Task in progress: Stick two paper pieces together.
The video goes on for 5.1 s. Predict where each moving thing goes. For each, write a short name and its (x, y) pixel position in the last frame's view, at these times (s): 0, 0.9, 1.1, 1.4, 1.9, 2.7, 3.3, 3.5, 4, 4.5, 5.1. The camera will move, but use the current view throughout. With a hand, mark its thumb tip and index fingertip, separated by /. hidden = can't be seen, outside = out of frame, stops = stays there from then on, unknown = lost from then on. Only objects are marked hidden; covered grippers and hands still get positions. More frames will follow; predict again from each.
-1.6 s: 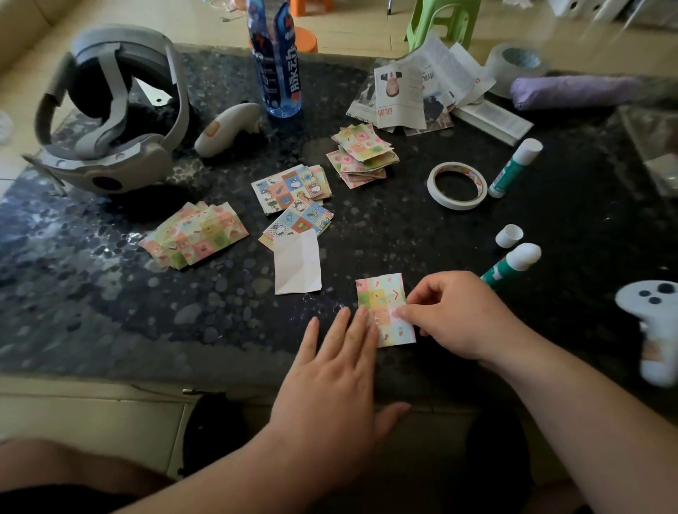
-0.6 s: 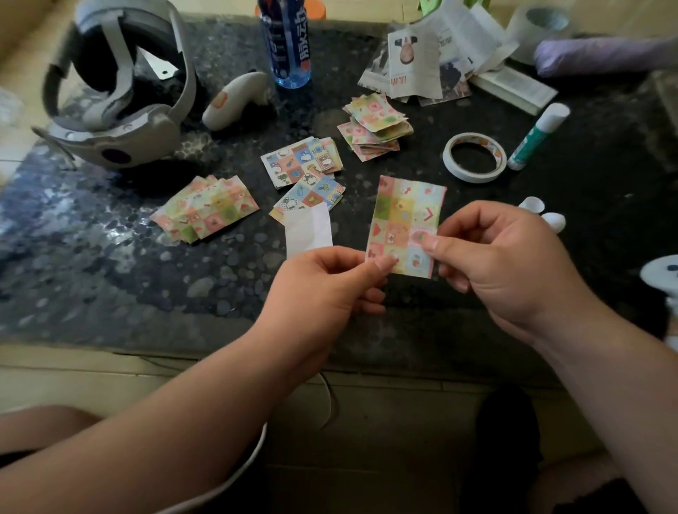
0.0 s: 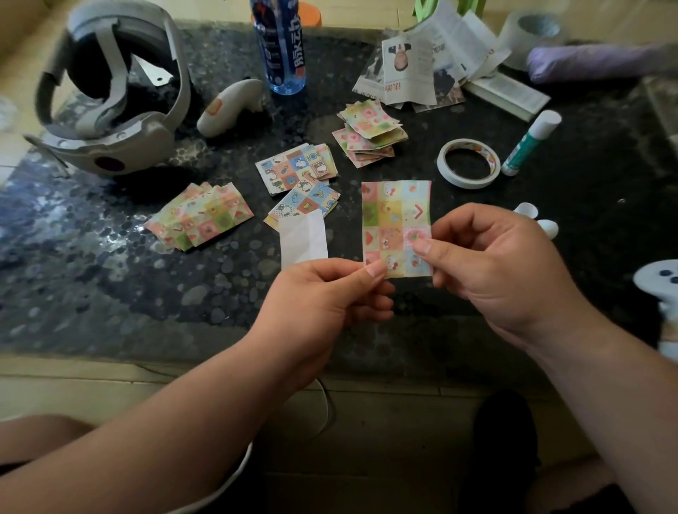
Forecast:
pastel patterned paper (two pieces glued together): (396, 229) (397, 229) (394, 232) (389, 235) (385, 239) (390, 260) (396, 285) stops
left hand: (384, 269)/(389, 284) (377, 261)/(387, 265) (382, 257)/(387, 267) (379, 255)/(384, 271) (370, 246)/(383, 258) (373, 254)/(364, 287) (423, 367)/(390, 286) (423, 352)/(388, 278) (412, 374)/(396, 271) (411, 372)/(383, 261) (413, 383)/(380, 265)
right hand: (412, 240)/(422, 240) (410, 237)/(423, 237) (407, 244)/(420, 241) (404, 245)/(418, 244) (401, 248)/(413, 246) (401, 264)/(408, 270) (406, 283)/(414, 283) (409, 290)/(418, 281) (403, 396)/(391, 341) (400, 387)/(391, 308) (405, 384)/(410, 291)

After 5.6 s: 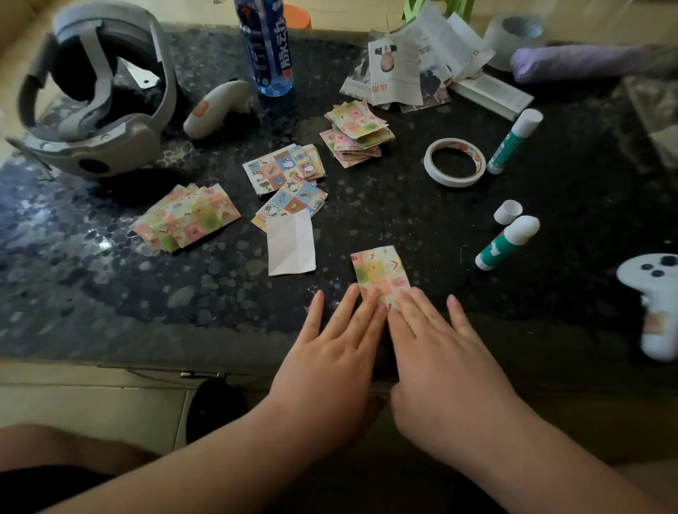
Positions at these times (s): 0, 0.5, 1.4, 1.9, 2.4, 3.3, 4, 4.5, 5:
pastel patterned paper (two pieces glued together): (382, 282) (381, 276) (378, 278) (375, 276) (375, 278) (378, 279) (381, 275) (378, 288) (403, 255)
left hand: (388, 396)/(370, 319) (399, 383)/(387, 274) (397, 380)/(388, 272) (395, 391)/(387, 275) (388, 390)/(383, 276) (387, 398)/(371, 275) (383, 319)/(378, 262) (366, 275)/(362, 238) (379, 254)/(369, 226)
right hand: (393, 367)/(384, 286) (376, 352)/(375, 262) (347, 359)/(353, 253) (340, 332)/(330, 244) (346, 311)/(346, 237) (381, 309)/(374, 236) (386, 283)/(399, 236) (386, 276)/(377, 257) (423, 246)/(411, 212)

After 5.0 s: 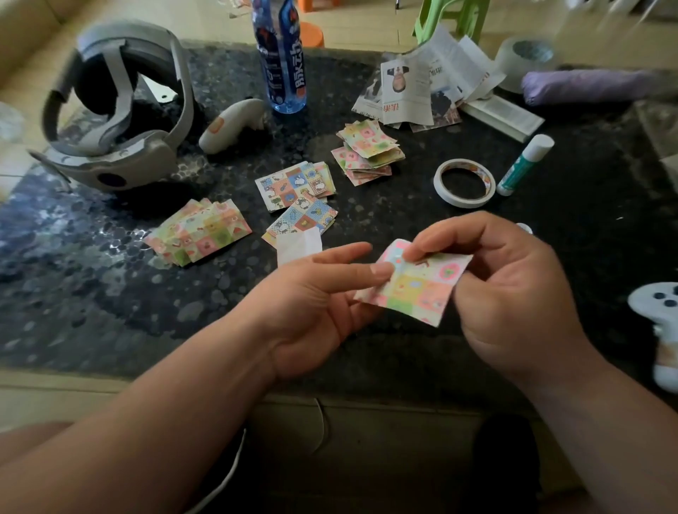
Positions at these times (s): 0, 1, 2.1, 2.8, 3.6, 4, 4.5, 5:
pastel patterned paper (two pieces glued together): (414, 282) (398, 278) (400, 283) (413, 286) (409, 286) (390, 284) (400, 270) (395, 257)
left hand: (391, 281)/(379, 249) (395, 279)/(396, 268) (388, 252)/(392, 264) (384, 267)/(374, 276) (387, 260)/(393, 271) (362, 223)/(372, 262) (380, 255)/(385, 266) (376, 251)/(381, 275)
right hand: (434, 274)/(423, 243) (400, 288)/(392, 288) (414, 262)/(389, 273) (414, 267)/(395, 265) (403, 255)/(393, 267) (402, 246)/(393, 277) (407, 252)/(394, 268) (432, 218)/(401, 265)

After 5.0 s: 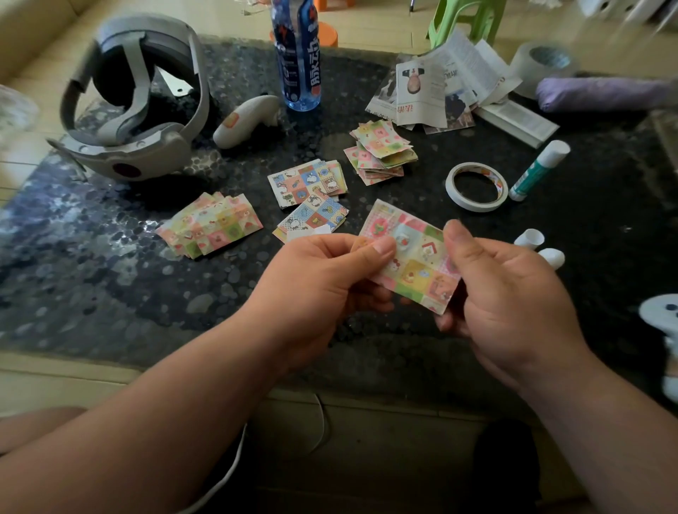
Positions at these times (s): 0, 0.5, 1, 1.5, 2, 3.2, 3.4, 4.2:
pastel patterned paper (two pieces glued together): (410, 256) (407, 254) (403, 245) (411, 272) (418, 288) (394, 308) stops
left hand: (392, 250)/(396, 274) (404, 266)/(406, 272) (382, 246)/(381, 250) (385, 234)/(394, 257) (407, 270)/(412, 278) (418, 285)/(417, 260) (416, 285)/(415, 259) (417, 282)/(419, 228)
right hand: (450, 219)/(416, 265) (419, 267)/(402, 275) (401, 281)/(387, 278) (417, 272)/(404, 268) (417, 259)/(411, 276) (448, 262)/(432, 278) (446, 262)/(430, 276) (426, 271)/(431, 288)

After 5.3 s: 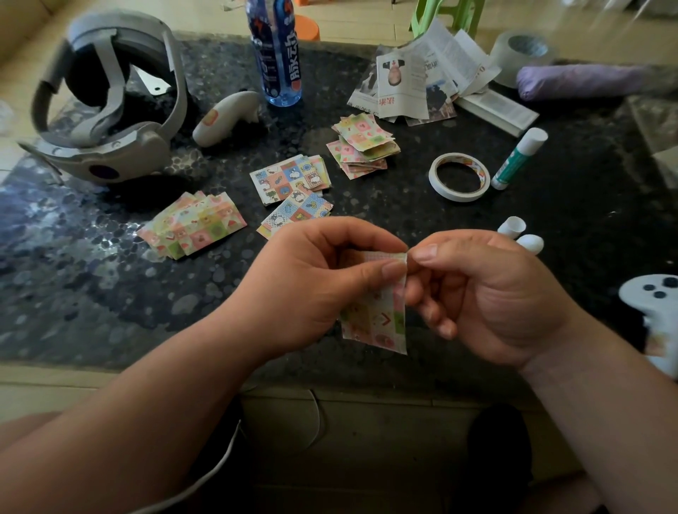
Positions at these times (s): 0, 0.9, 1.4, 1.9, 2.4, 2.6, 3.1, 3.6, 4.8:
pastel patterned paper (two pieces glued together): (375, 301) (374, 299) (386, 314) (406, 314) (409, 320) (408, 312) (407, 308) (390, 274) (361, 329)
left hand: (397, 269)/(399, 253) (402, 271)/(400, 251) (398, 283)/(395, 273) (392, 289)/(389, 289) (391, 280)/(392, 268) (392, 272)/(390, 261) (383, 278)/(383, 266) (388, 288)/(393, 293) (361, 334)/(351, 326)
right hand: (414, 256)/(402, 278) (407, 265)/(403, 276) (404, 282)/(413, 297) (391, 286)/(419, 301) (386, 290)/(394, 312) (400, 286)/(394, 306) (402, 286)/(400, 301) (428, 245)/(421, 253) (376, 304)/(379, 310)

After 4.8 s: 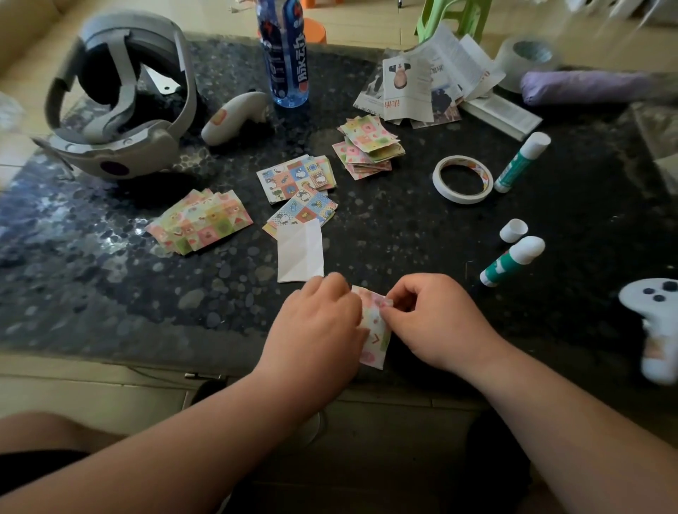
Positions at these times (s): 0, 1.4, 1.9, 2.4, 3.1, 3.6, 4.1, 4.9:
pastel patterned paper (two pieces glued together): (364, 326) (367, 313) stops
left hand: (364, 331)/(354, 323) (372, 322)/(370, 269) (373, 325)/(380, 276) (410, 373)/(387, 285) (414, 395)/(395, 282) (425, 390)/(399, 281) (441, 391)/(421, 290) (348, 300)/(355, 294)
right hand: (379, 302)/(382, 308) (384, 312)/(383, 313) (401, 321)/(382, 312) (405, 321)/(386, 313) (412, 319)/(394, 307) (414, 324)/(394, 317) (412, 312)/(401, 287) (382, 287)/(386, 285)

